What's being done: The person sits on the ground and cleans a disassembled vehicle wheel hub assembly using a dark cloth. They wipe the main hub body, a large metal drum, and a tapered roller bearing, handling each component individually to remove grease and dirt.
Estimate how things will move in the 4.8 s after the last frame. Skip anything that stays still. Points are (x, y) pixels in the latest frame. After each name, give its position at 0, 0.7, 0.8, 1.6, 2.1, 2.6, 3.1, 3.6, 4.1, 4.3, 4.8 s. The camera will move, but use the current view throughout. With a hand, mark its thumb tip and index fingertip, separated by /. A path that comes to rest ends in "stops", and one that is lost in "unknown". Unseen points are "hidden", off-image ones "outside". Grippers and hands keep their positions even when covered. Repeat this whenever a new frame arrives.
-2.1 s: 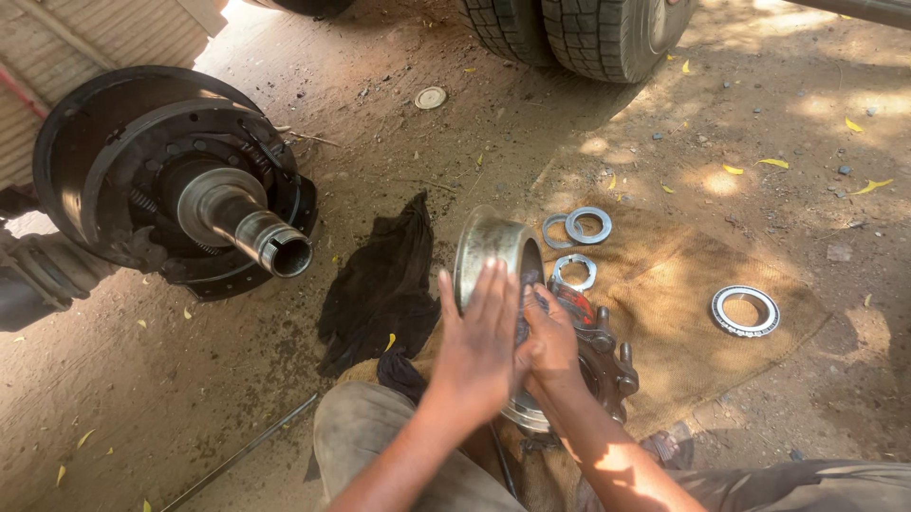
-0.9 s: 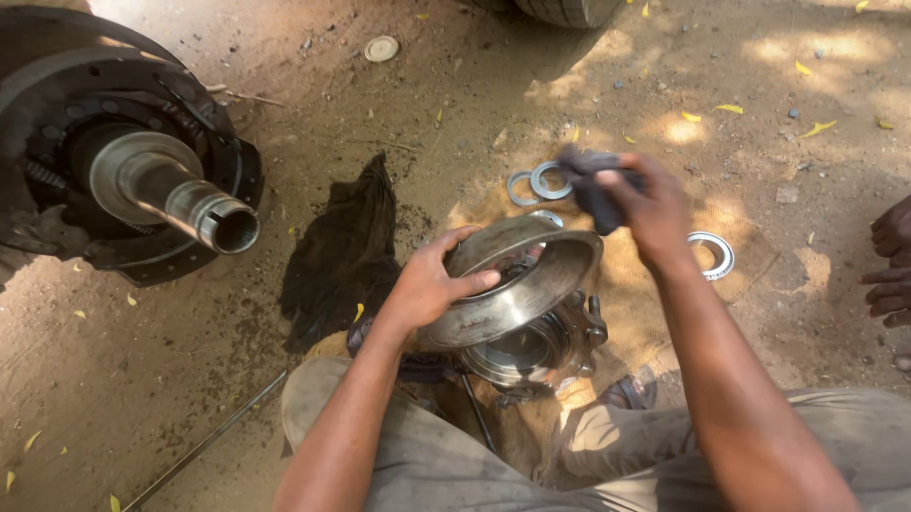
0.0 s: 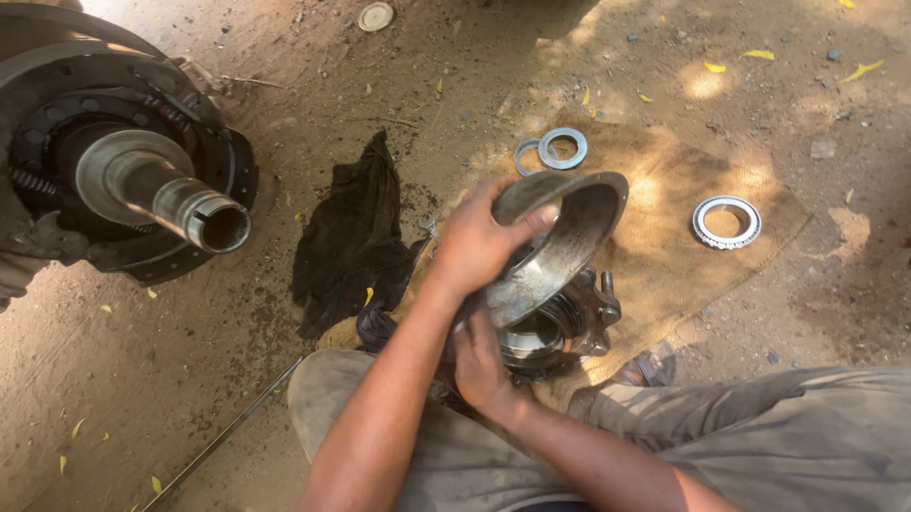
large metal drum ring: (548, 245) (547, 256) (551, 256) (567, 258) (557, 265) (564, 267) (543, 251) (545, 281) (517, 298) (573, 304) (684, 197)
small dark wiping cloth: (463, 324) (470, 340) (494, 308) (526, 311) (500, 339) (532, 307) (474, 334) (573, 281) (618, 311) (655, 328) (717, 269)
left hand: (554, 220)/(509, 181) (555, 214)/(509, 182) (559, 216)/(510, 180) (555, 250)/(513, 196) (543, 271)/(504, 215) (555, 260)/(513, 200) (513, 264)/(491, 219) (511, 278)/(499, 226) (451, 302)/(466, 286) (465, 293)/(505, 280) (401, 256)/(425, 250)
right hand: (466, 330)/(471, 295) (469, 351)/(482, 307) (489, 339)/(484, 303) (519, 354)/(512, 313) (477, 349)/(490, 308) (529, 336)/(515, 307) (468, 343)/(477, 301) (587, 317)/(559, 289) (629, 318)/(630, 299) (658, 316)/(646, 310) (713, 242)/(705, 241)

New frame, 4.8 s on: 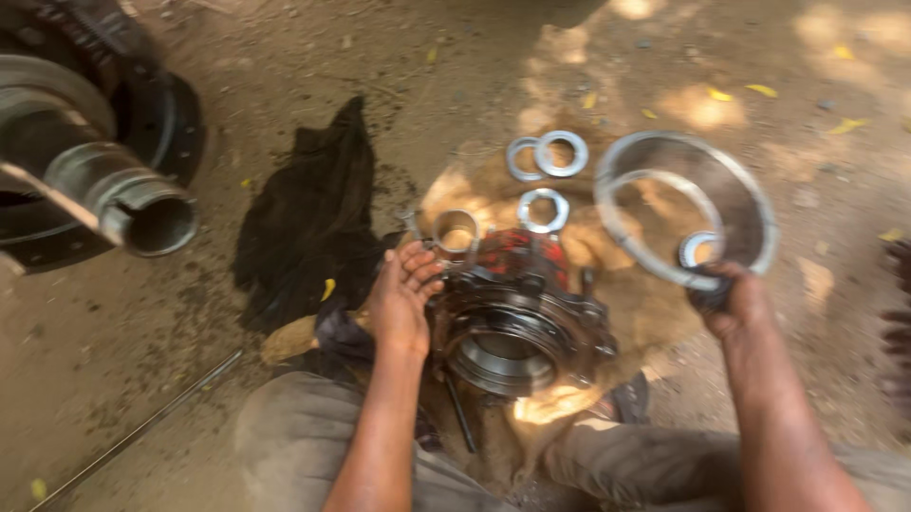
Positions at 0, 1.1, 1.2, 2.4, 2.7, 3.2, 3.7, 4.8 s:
large metal drum ring: (685, 210) (648, 165) stops
small dark wiping cloth: (710, 292) (546, 235) (547, 235) (593, 234) (679, 191) (629, 199) (553, 210) (603, 268)
red studded wheel hub: (515, 316) (515, 316) (515, 316) (515, 316) (515, 316) (515, 316) (515, 316) (519, 287)
cylindrical metal spacer sleeve: (455, 233) (459, 222) (460, 225) (532, 203) (652, 174) (664, 169) stops
octagonal axle lock nut: (542, 210) (542, 210) (542, 210) (542, 210) (542, 210) (542, 210) (536, 203) (639, 160)
left hand: (389, 254)/(416, 248) (448, 233)/(433, 245) (448, 239)/(439, 252) (482, 227)/(498, 246) (531, 225)/(518, 218) (524, 249)/(520, 224) (529, 245)/(520, 230) (531, 244)/(514, 238)
right hand: (711, 264)/(702, 261) (550, 254)/(553, 222) (551, 253)/(554, 221) (570, 231)/(555, 215) (658, 189)/(662, 185) (614, 203)/(622, 191) (554, 221)/(548, 214) (577, 279)/(589, 262)

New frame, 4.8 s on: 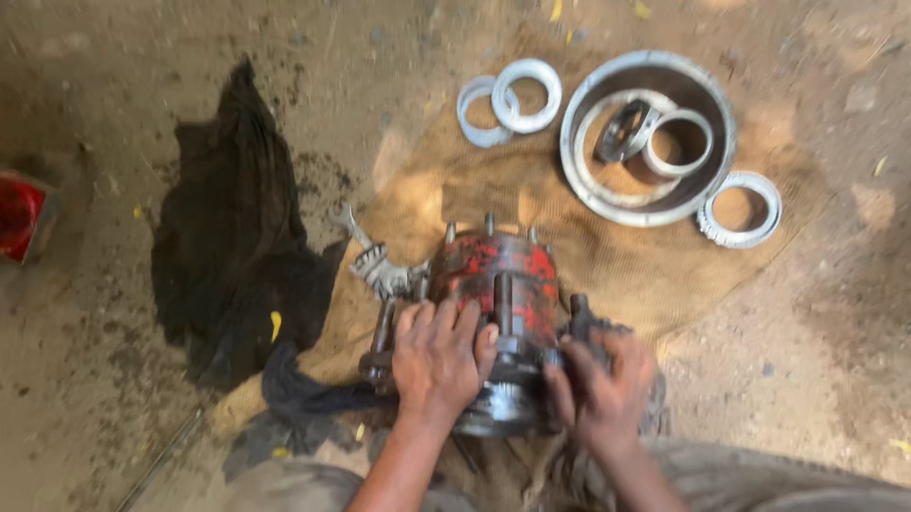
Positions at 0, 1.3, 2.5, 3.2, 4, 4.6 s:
red studded wheel hub: (494, 334) (491, 245) (455, 223) (410, 230) (403, 213) (350, 264)
left hand: (494, 328)/(472, 313) (382, 321)/(389, 333) (287, 188)/(289, 184) (250, 240)/(264, 234) (322, 337)/(309, 315) (369, 344)/(339, 315)
right hand: (560, 362)/(572, 339) (533, 104)/(547, 102) (593, 143)/(610, 148) (505, 152)/(533, 152) (508, 145)/(538, 141) (396, 196)/(416, 192)

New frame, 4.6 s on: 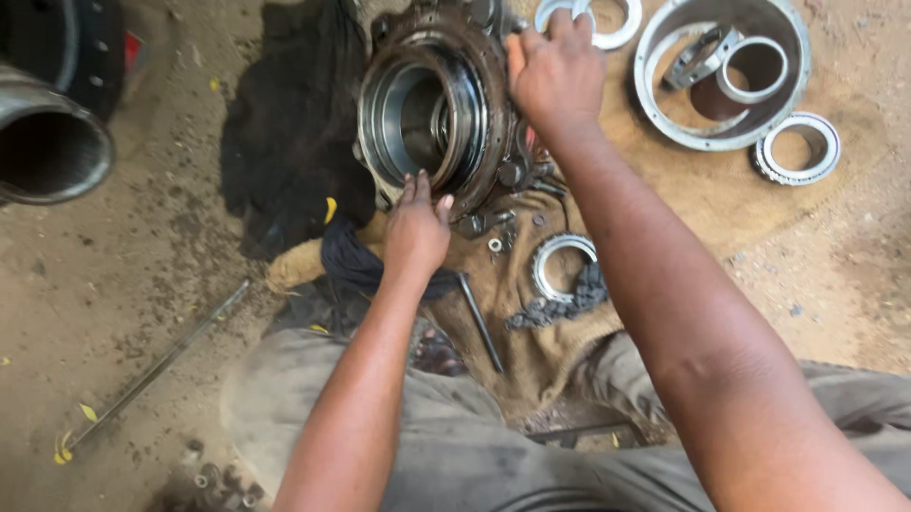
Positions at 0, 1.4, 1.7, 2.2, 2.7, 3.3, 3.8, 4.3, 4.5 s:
small dark wiping cloth: hidden (582, 181) (609, 261) (565, 291) (584, 278) (605, 263) (583, 258) (651, 267) (653, 283)
red studded wheel hub: (444, 117) (404, 122) (412, 121) (411, 110) (411, 114) (424, 120) (418, 139) stops
large tapered roller bearing: (565, 269) (565, 269) (565, 269) (565, 269) (565, 269) (570, 265) (560, 268) (581, 305) (553, 324)
grey patterned rag: (572, 300) (572, 300) (572, 300) (573, 294) (515, 344) (492, 340) stops
left hand: (448, 195)/(422, 167) (381, 157)/(369, 156) (464, 174)/(452, 166) (494, 174)/(479, 165) (492, 175)/(480, 164) (508, 192)/(493, 170) (535, 216)/(527, 200) (539, 241)/(574, 283) (514, 259)/(555, 294)
right hand: (512, 39)/(529, 41) (573, 178)/(591, 154) (599, 266)/(606, 252) (568, 299)/(572, 287) (517, 351)/(526, 340) (617, 240)/(634, 245) (582, 276)/(594, 243) (609, 298)/(633, 245) (669, 314)/(670, 237)

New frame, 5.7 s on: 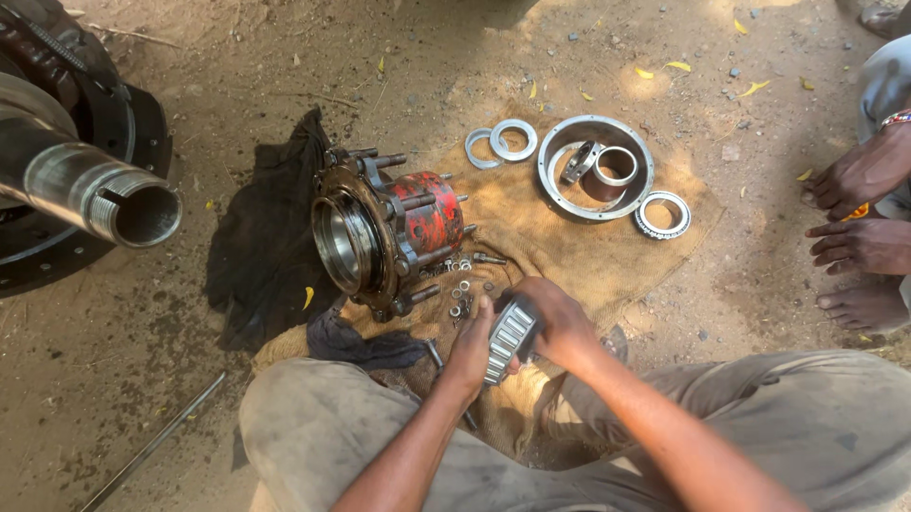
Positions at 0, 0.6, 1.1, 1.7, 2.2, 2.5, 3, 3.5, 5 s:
small dark wiping cloth: (524, 310) (534, 255) (522, 306) (522, 311) (520, 305) (519, 301) (519, 311) (527, 285) (521, 318)
large tapered roller bearing: (510, 341) (513, 351) (532, 334) (530, 333) (527, 338) (529, 330) (525, 335) (519, 342) (504, 309)
left hand: (481, 298)/(519, 324) (499, 310)/(525, 331) (506, 317)/(531, 332) (505, 318)/(530, 335) (506, 321)/(528, 344) (502, 321)/(524, 337) (504, 320)/(527, 339) (484, 309)/(523, 328) (452, 289)/(498, 301)
right hand: (526, 323)/(517, 293) (530, 316)/(527, 288) (534, 324)/(533, 303) (520, 330)/(518, 322) (520, 328)/(515, 328) (529, 324)/(526, 310) (513, 337)/(506, 340) (531, 323)/(531, 291) (506, 329)/(497, 319)

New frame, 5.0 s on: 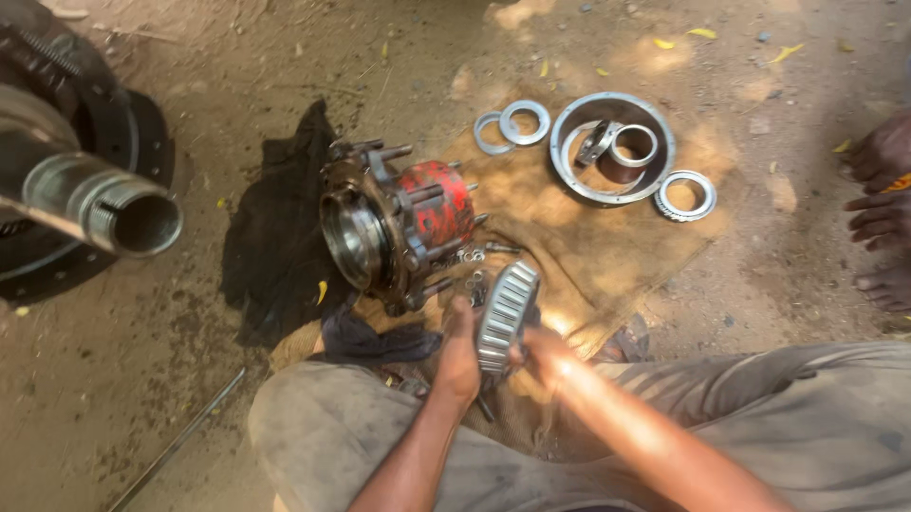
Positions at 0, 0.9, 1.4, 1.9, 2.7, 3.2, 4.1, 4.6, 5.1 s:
small dark wiping cloth: (530, 320) (535, 288) (552, 324) (507, 319) (526, 291) (500, 305) (472, 313) (434, 308) (440, 401)
large tapered roller bearing: (507, 317) (506, 345) (479, 315) (473, 310) (504, 343) (505, 362) (475, 338) (449, 369) (373, 380)
left hand: (452, 297)/(502, 307) (466, 312)/(519, 338) (439, 301)/(484, 314) (493, 309)/(498, 304) (466, 313)/(508, 327) (468, 310)/(526, 336) (454, 341)/(484, 355) (380, 360)/(454, 356) (219, 425)/(364, 362)
right hand: (513, 333)/(504, 322) (536, 330)/(532, 287) (570, 339)/(553, 326) (525, 318)/(535, 261) (529, 326)/(516, 302) (518, 295)/(508, 283) (478, 329)/(474, 316) (444, 318)/(435, 306) (434, 391)/(414, 396)

